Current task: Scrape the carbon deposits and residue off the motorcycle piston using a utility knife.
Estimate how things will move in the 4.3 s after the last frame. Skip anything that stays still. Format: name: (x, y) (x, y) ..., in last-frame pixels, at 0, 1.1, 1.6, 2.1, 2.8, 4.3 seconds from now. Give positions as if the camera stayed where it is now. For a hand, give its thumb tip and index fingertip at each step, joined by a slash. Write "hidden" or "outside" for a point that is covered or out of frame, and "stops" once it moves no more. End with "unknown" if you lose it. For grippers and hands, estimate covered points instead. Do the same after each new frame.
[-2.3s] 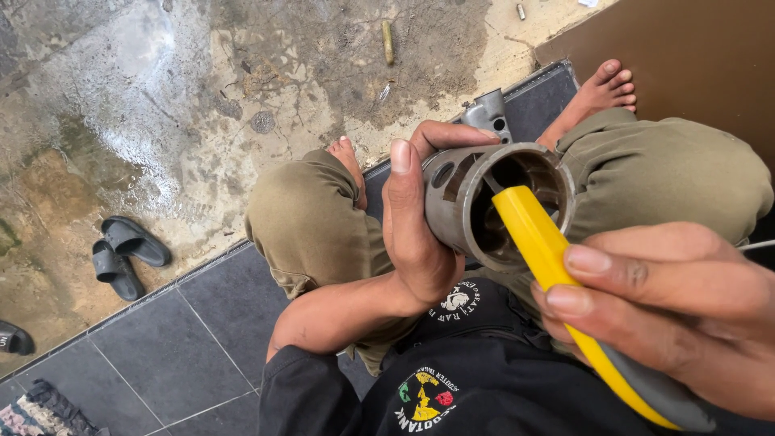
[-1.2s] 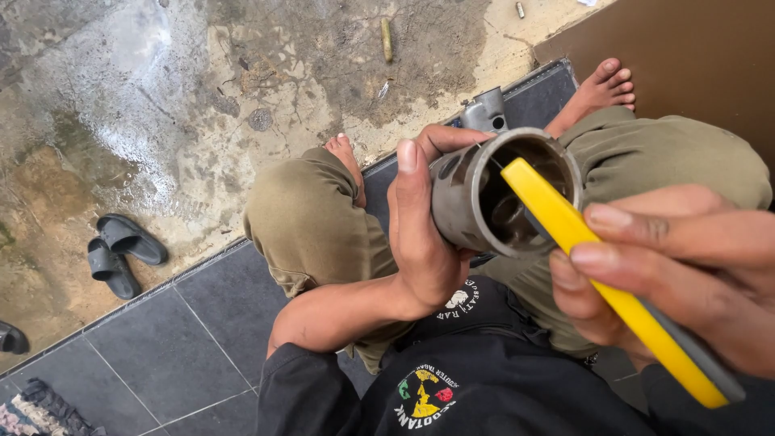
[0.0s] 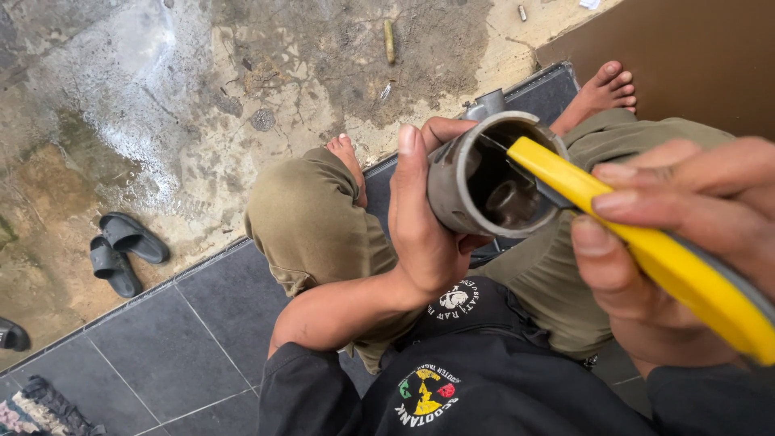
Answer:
gray metal piston: (499, 176) (513, 163) (506, 163) (506, 156) (505, 167) (509, 174)
yellow utility knife: (642, 245) (622, 241) (655, 243) (646, 229) (665, 229) (619, 258)
left hand: (406, 136)/(484, 142) (422, 120)/(490, 131) (413, 118)/(489, 125) (414, 116)/(484, 124) (412, 121)/(488, 128) (411, 131)/(491, 137)
right hand: (592, 220)/(601, 206) (577, 211)/(588, 188) (609, 216)/(634, 206) (588, 202)/(604, 185) (608, 205)/(623, 197) (583, 219)/(597, 209)

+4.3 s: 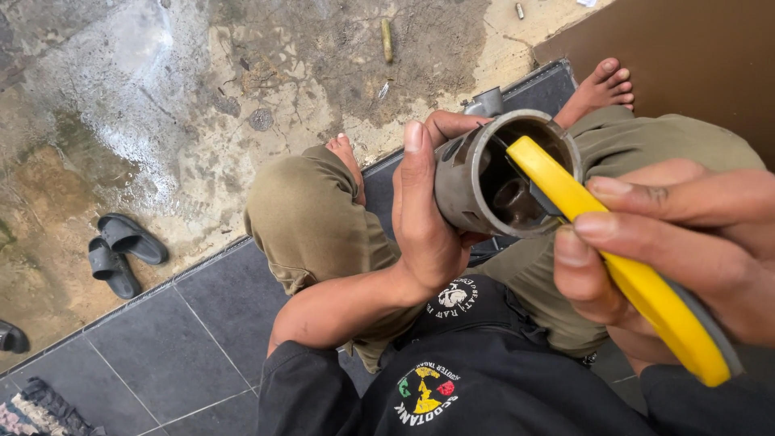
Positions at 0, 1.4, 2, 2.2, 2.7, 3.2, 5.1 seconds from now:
gray metal piston: (507, 173) (510, 180) (502, 161) (514, 166) (529, 198) (531, 208) (549, 215)
yellow utility knife: (618, 257) (634, 264) (703, 240) (722, 214) (723, 221) (715, 245) (716, 264)
left hand: (409, 130)/(489, 136) (411, 136)/(496, 133) (415, 126)/(483, 145) (428, 134)/(487, 160) (439, 149)/(517, 173) (439, 150)/(517, 187) (447, 183)/(523, 181)
right hand: (582, 218)/(595, 207) (590, 235)/(610, 225) (670, 229)/(672, 236) (756, 265)/(690, 251) (740, 267)/(745, 200) outside/(739, 241) (711, 255)/(726, 327)

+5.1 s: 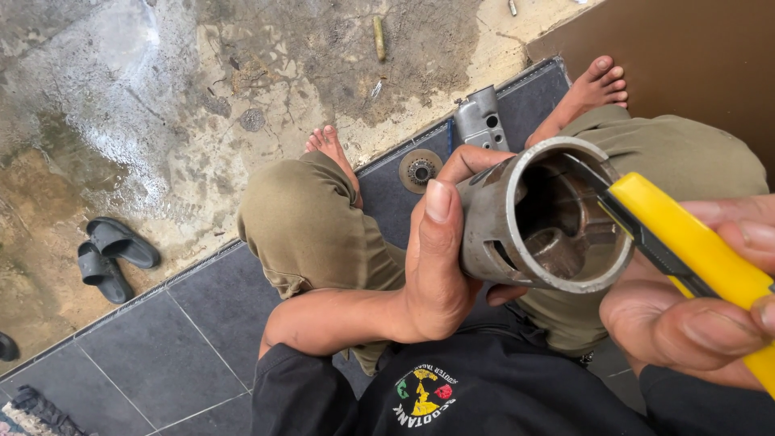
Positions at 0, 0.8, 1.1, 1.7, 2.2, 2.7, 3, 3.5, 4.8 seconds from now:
gray metal piston: (545, 217) (548, 208) (546, 205) (539, 193) (541, 192) (545, 189) (535, 183) (536, 183) (525, 172)
yellow utility knife: (708, 263) (708, 250) (711, 238) (706, 226) (710, 225) (714, 215) (711, 201) (710, 202) (717, 211)
left hand: (442, 187)/(518, 183) (444, 186)/(517, 176) (446, 190)/(515, 178) (434, 183)/(504, 161) (436, 182)/(508, 158) (446, 179)/(507, 168) (435, 174)/(501, 158) (432, 176)/(504, 155) (427, 168)/(489, 150)
right hand: (704, 254)/(719, 326) (738, 244)/(726, 313) (722, 214)/(739, 298) (681, 185)/(731, 267) (717, 192)/(743, 271) (755, 206)/(736, 246) (738, 225)/(756, 191) (755, 241)/outside (638, 154)/(758, 276)

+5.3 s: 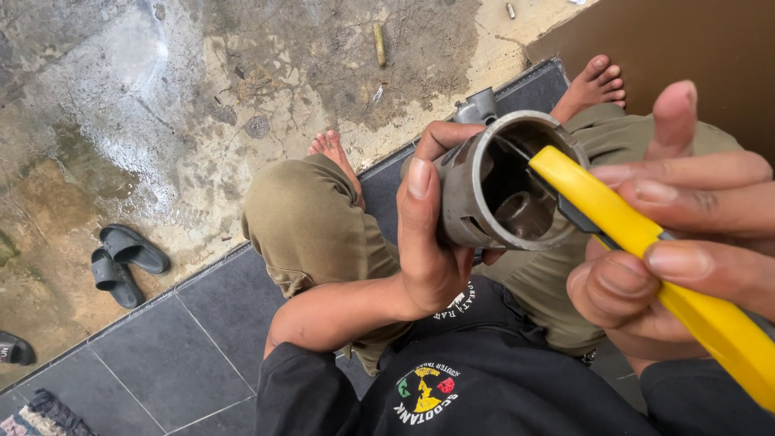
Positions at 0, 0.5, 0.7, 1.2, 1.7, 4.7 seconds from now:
gray metal piston: (512, 182) (514, 181) (513, 181) (512, 176) (511, 180) (528, 172)
yellow utility knife: (660, 264) (657, 279) (656, 276) (646, 276) (642, 282) (748, 61)
left hand: (423, 168)/(489, 148) (423, 170)/(490, 153) (423, 175)/(482, 150) (425, 169)/(485, 151) (424, 171)/(490, 153) (594, 300)/(489, 97)
right hand: (641, 250)/(637, 229) (631, 234)/(596, 232) (622, 228)/(594, 230) (589, 221)/(585, 237) (584, 241)/(631, 252) outside

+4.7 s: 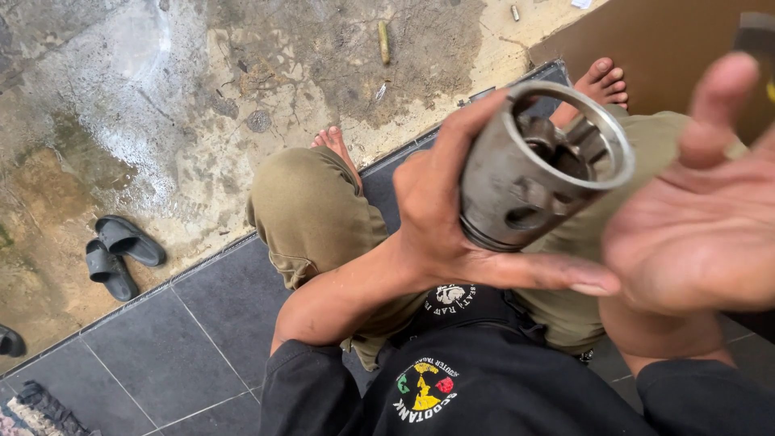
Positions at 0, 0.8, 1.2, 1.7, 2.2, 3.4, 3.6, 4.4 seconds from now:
gray metal piston: (542, 165) (576, 145) (554, 143) (549, 145) (542, 151) (533, 165) (528, 171) (541, 175)
yellow utility knife: (762, 61) (747, 65) (721, 69) (719, 97) (702, 102) (696, 146) (693, 173) (725, 189)
left hand: (604, 294)/(505, 89) (484, 158)/(481, 40) (421, 55)/(506, 33) (405, 76)/(507, 47) (386, 83)/(495, 33) (348, 88)/outside (353, 87)/outside (369, 86)/outside
right hand: outside outside outside/(753, 11) (774, 166)/(595, 120) (757, 176)/(602, 124) (774, 178)/(689, 100) (774, 192)/(669, 121) outside/(681, 124)

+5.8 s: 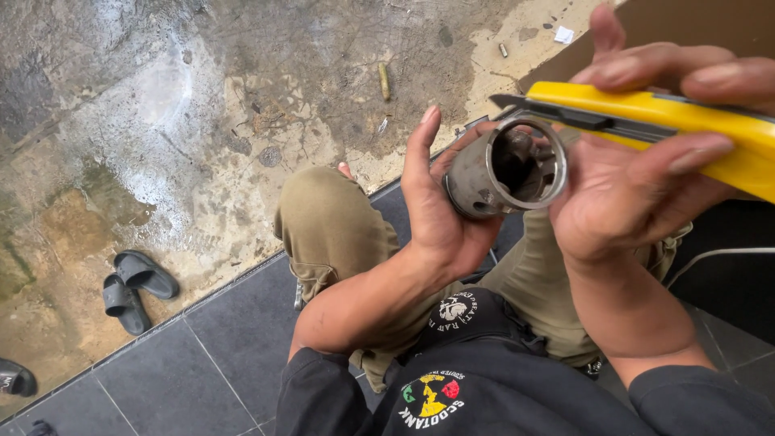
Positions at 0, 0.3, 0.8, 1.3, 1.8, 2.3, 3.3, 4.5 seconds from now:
gray metal piston: (506, 167) (489, 145) (497, 122) (482, 104) (482, 103) (462, 108) (467, 133) (464, 158)
yellow utility knife: (678, 130) (713, 125) (736, 129) (741, 153) (717, 132) (705, 138) (683, 118) (673, 168)
left hand: (432, 113)/(495, 131) (420, 106)/(504, 108) (460, 127)/(502, 82) (455, 116)/(498, 96) (438, 100)/(510, 96) (447, 126)/(497, 87) (469, 161)/(465, 114) (495, 197)/(465, 144)
right hand: (723, 137)/(686, 93) outside/(762, 82) outside (760, 146)/(760, 89) (740, 105)/(725, 72) (774, 153)/(717, 100) (715, 123)/(705, 64) (686, 190)/(640, 150)

